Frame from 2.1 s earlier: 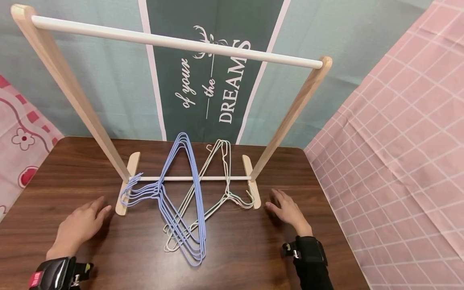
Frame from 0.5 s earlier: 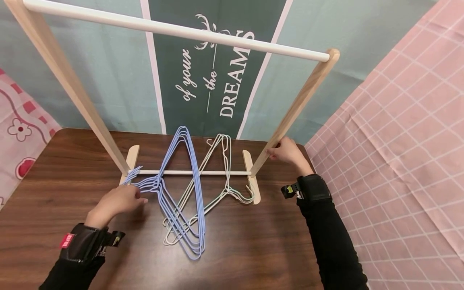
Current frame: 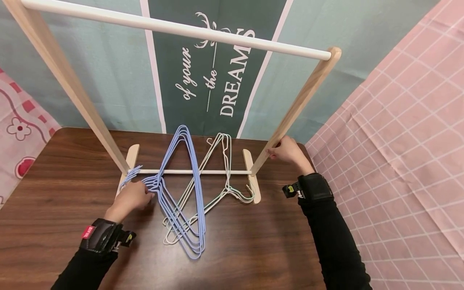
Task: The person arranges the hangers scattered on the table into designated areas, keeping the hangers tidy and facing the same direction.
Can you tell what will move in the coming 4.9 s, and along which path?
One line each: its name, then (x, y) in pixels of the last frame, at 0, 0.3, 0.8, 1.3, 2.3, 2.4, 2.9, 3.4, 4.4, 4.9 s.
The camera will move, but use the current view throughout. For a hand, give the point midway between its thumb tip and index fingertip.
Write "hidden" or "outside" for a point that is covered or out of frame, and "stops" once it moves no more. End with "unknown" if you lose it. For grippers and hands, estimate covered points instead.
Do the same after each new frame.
blue wire hanger: (181, 191) (181, 191) (181, 191) (181, 191) (179, 193) (179, 193) (176, 194) (176, 195) (176, 199) (174, 199)
left hand: (151, 201) (154, 201) (157, 200) (157, 202) (156, 201) (156, 201) (160, 193) (162, 191) (168, 192) (169, 190)

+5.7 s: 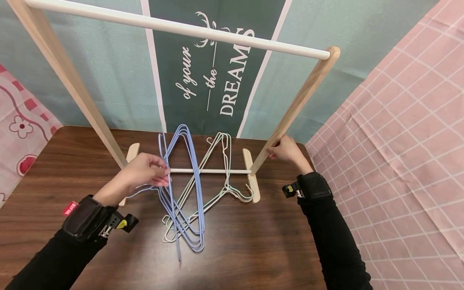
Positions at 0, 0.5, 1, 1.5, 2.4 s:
blue wire hanger: (170, 189) (177, 170) (179, 152) (184, 136) (218, 118)
left hand: (172, 174) (179, 159) (183, 144) (190, 127) (226, 100)

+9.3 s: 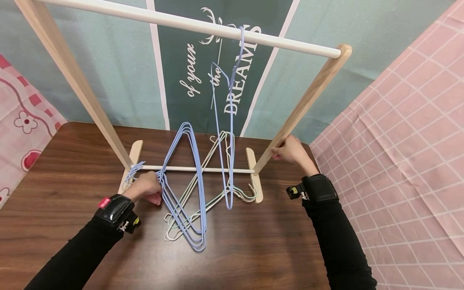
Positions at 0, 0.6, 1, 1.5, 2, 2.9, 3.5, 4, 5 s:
left hand: (161, 194) (161, 193) (161, 188) (161, 177) (160, 173) (164, 171) (170, 167) (175, 168) (177, 168)

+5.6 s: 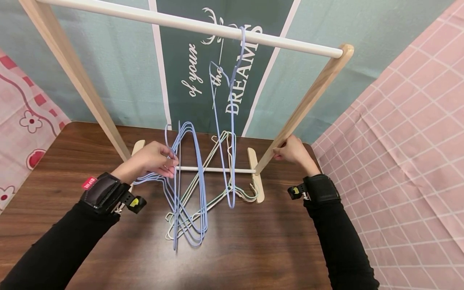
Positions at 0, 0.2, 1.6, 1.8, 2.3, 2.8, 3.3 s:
blue wire hanger: (177, 178) (175, 175) (180, 149) (183, 143) (186, 134) (193, 126) (207, 122)
left hand: (179, 164) (178, 163) (185, 129) (187, 125) (192, 118) (200, 109) (217, 101)

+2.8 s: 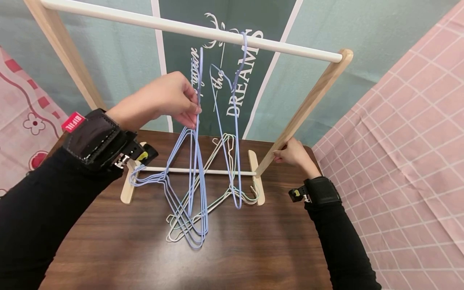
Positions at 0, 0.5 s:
blue wire hanger: (195, 129) (208, 125)
left hand: (202, 112) (219, 104)

